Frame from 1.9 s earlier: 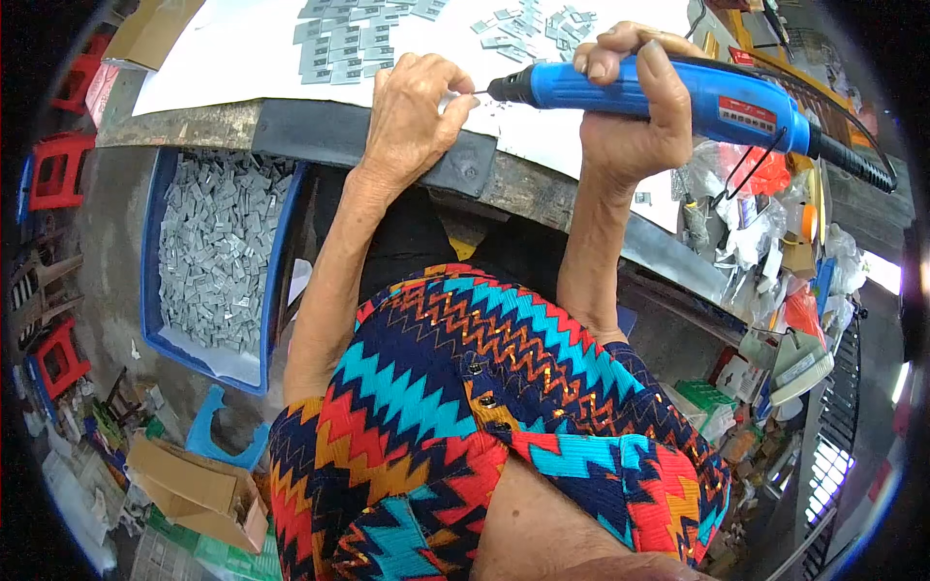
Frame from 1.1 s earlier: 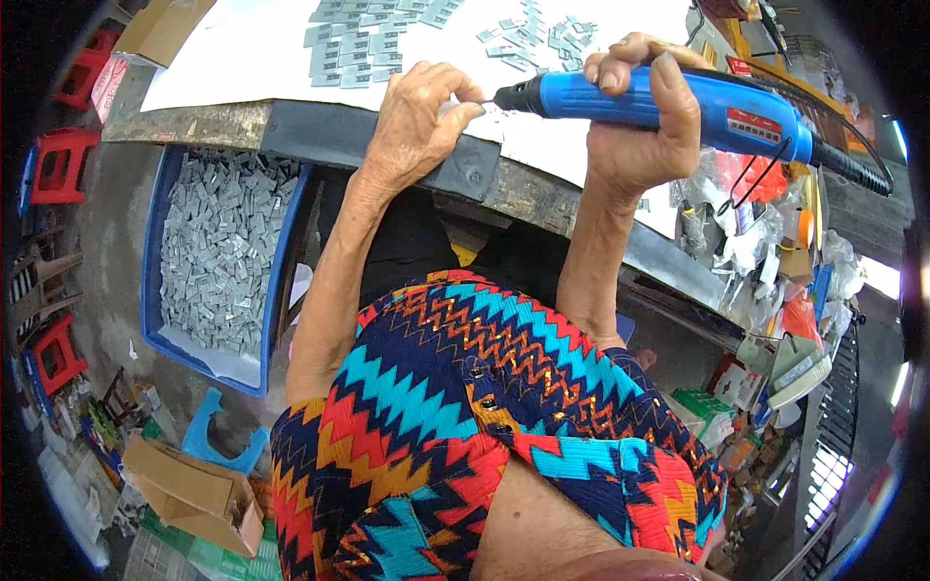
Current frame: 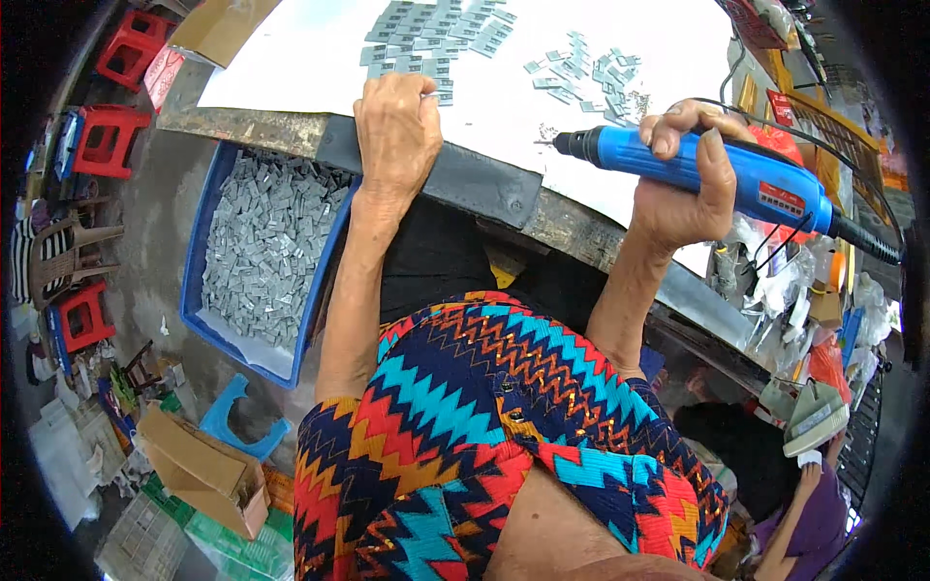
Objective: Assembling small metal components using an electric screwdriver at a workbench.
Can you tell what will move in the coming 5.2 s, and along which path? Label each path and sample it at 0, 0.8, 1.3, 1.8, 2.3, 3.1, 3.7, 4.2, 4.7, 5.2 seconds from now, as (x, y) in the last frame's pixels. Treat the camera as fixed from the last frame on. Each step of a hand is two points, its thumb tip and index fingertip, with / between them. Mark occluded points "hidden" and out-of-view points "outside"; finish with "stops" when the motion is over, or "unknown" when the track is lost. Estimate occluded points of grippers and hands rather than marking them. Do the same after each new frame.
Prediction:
blue electric screwdriver: (700, 168) (709, 182) (694, 106) (642, 51) (630, 49) (594, 42) (592, 58) (595, 52) (697, 126) (680, 129)
small gray metal plate: (429, 96) (468, 107) (510, 115) (515, 115) (516, 116) (516, 114) hidden hidden (511, 109) (512, 108)
left hand: (424, 97)/(428, 86) (459, 112)/(460, 102) (504, 113)/(501, 105) (508, 114)/(504, 105) (508, 113)/(507, 104) (509, 113)/(504, 105) (513, 117)/(505, 109) (510, 112)/(501, 106) stops
right hand: (710, 143)/(721, 112) (713, 157)/(719, 125) (672, 76)/(661, 49) (581, 20)/(586, 7) (563, 20)/(571, 9) (511, 26)/(530, 11) (514, 35)/(543, 16) (528, 34)/(544, 11) (652, 94)/(665, 58) (630, 96)/(647, 69)

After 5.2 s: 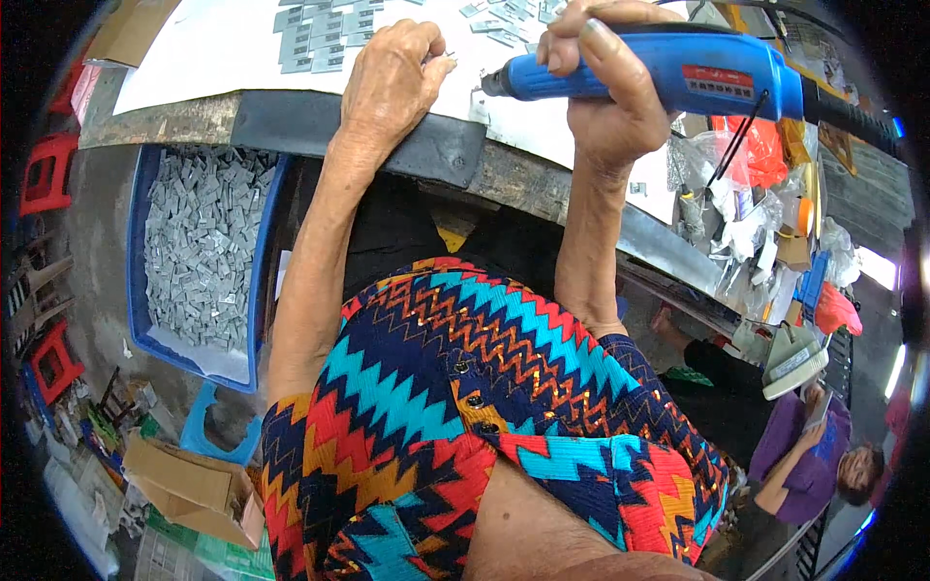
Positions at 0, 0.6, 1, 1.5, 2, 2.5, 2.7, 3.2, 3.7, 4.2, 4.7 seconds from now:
blue electric screwdriver: (654, 70) (688, 102) (690, 102) (690, 102) (691, 105) (692, 110) (696, 111) (743, 146) (749, 159) stops
small gray metal plate: (449, 58) (486, 33) stops
left hand: (449, 60)/(436, 50) (476, 34)/(473, 26) (477, 83)/(485, 67) (488, 92)/(481, 77) (485, 89)/(479, 77) (486, 90)/(480, 82) (486, 93)/(480, 82) (494, 93)/(497, 82) (485, 102)/(496, 88) (495, 101)/(503, 80) (479, 83)/(497, 82)
right hand: (594, 32)/(613, 3) (686, 78)/(686, 42) (705, 85)/(705, 55) (704, 83)/(704, 54) (707, 85)/(705, 57) (705, 90)/(703, 61) (710, 92)/(707, 63) (783, 153)/(784, 108) (783, 166)/(785, 115) stops

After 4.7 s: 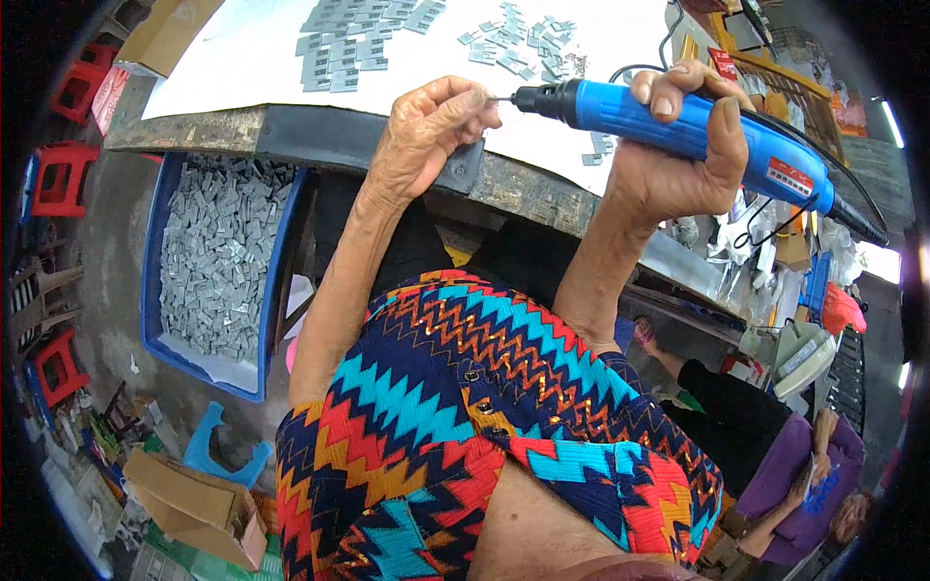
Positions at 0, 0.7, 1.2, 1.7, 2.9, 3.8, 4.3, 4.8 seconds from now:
blue electric screwdriver: (703, 128) (690, 136) (678, 121) (673, 118) (681, 129) (661, 96) (587, 13) outside
small gray metal plate: hidden hidden hidden (355, 84) (433, 82) (438, 95) (442, 99) (448, 97)
left hand: (472, 100)/(489, 99) (476, 105)/(491, 102) (339, 81)/(339, 73) (345, 91)/(345, 81) (426, 85)/(424, 70) (430, 95)/(429, 88) (435, 95)/(432, 87) (441, 98)/(436, 89)
right hand: (735, 128)/(727, 83) (734, 127)/(732, 86) (713, 114)/(715, 76) (696, 111)/(700, 69) (686, 110)/(695, 75) (658, 70)/(651, 33) outside outside

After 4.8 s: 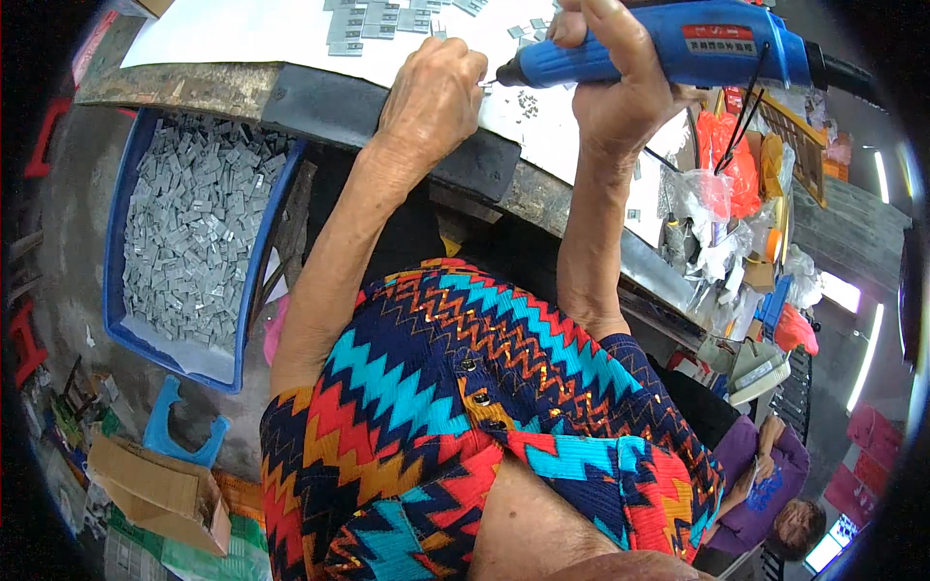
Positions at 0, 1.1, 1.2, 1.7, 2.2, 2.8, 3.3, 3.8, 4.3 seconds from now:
blue electric screwdriver: (666, 44) (639, 37) (628, 31) (639, 52) (695, 79) (686, 118) (698, 142) (709, 163) (714, 170)
small gray metal plate: (484, 89) (483, 91) (480, 91) (481, 88) (482, 90) (476, 90) (485, 88) (521, 66) (520, 68)
left hand: (475, 88)/(473, 77) (468, 88)/(466, 79) (467, 85)/(465, 78) (472, 88)/(473, 77) (472, 84)/(464, 76) (468, 86)/(461, 78) (478, 85)/(470, 76) (506, 62)/(511, 53) (515, 120)/(520, 105)
right hand: outside (550, 5)/(552, 1) outside (553, 22)/(594, 0) (647, 38)/(653, 9) (659, 80)/(669, 61) (685, 114)/(689, 90) (702, 135)/(709, 110) (709, 144)/(712, 112)

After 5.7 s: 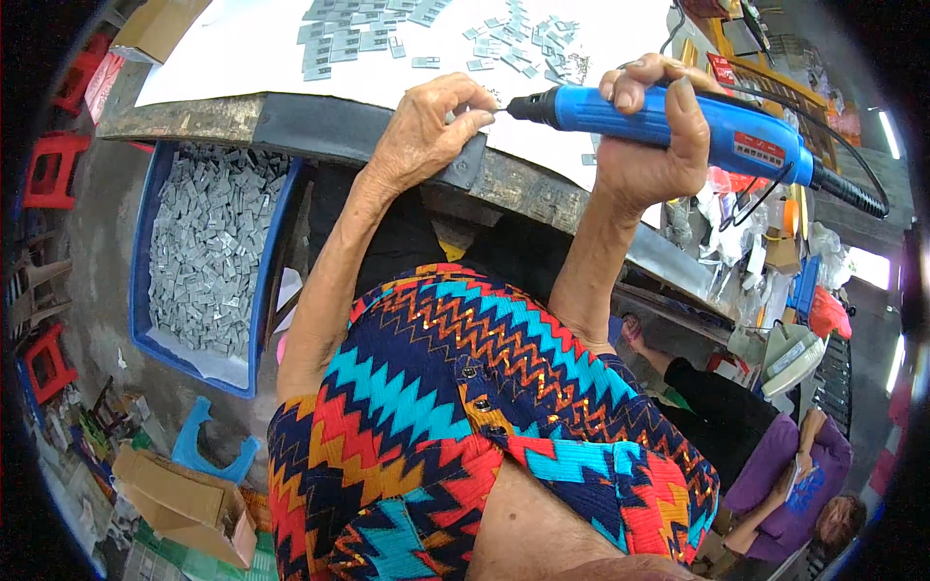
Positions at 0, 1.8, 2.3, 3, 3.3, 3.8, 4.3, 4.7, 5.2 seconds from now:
blue electric screwdriver: (683, 125) outside outside outside outside outside (569, 3) (600, 24) (620, 39)
small gray metal plate: (426, 62) (441, 85) stops
left hand: (487, 117)/(488, 110) (434, 83)/(429, 75) (437, 84)/(433, 73) (435, 87)/(430, 79) (435, 85)/(430, 76) stops
right hand: (685, 102)/(684, 65) outside outside outside outside outside outside outside (571, 12)/outside

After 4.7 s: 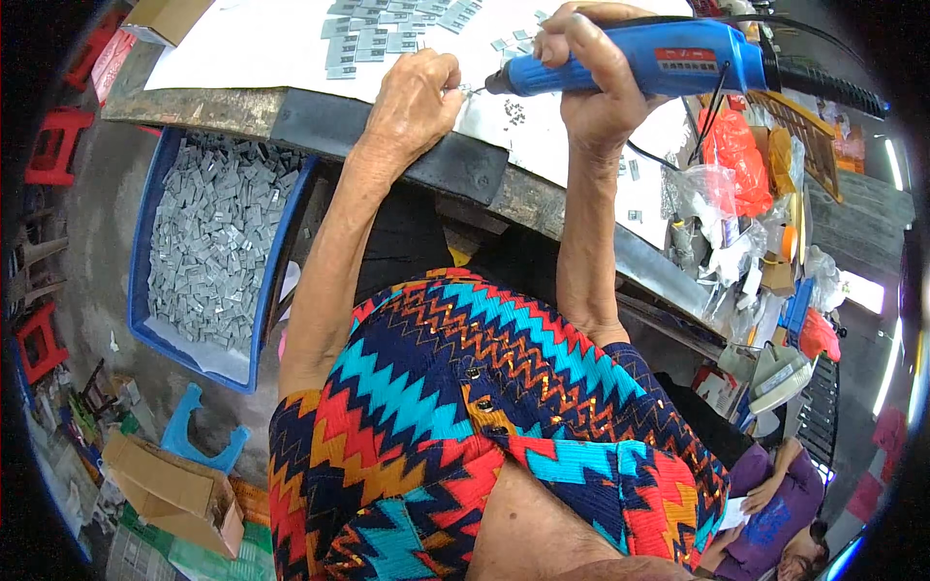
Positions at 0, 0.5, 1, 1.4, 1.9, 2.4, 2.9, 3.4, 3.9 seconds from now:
blue electric screwdriver: (636, 60) (653, 76) (671, 99) (676, 112) (675, 120) (676, 126) (685, 140) (693, 160) (693, 162)
small gray metal plate: (464, 92) (464, 91) (463, 94) (458, 104) (456, 111) (454, 111) (458, 99) (461, 87) (459, 89)
left hand: (454, 90)/(442, 85) (455, 90)/(447, 82) (474, 107)/(477, 88) (475, 111)/(472, 100) (475, 117)/(470, 107) (473, 116)/(464, 108) (462, 97)/(462, 89) (455, 80)/(464, 71) (452, 83)/(463, 76)
right hand: (581, 25)/(588, 12) (609, 44)/(618, 24) (641, 60)/(650, 38) (647, 71)/(652, 51) (645, 83)/(654, 63) (658, 100)/(657, 73) (673, 113)/(677, 91) (679, 134)/(686, 107) (682, 137)/(685, 112)

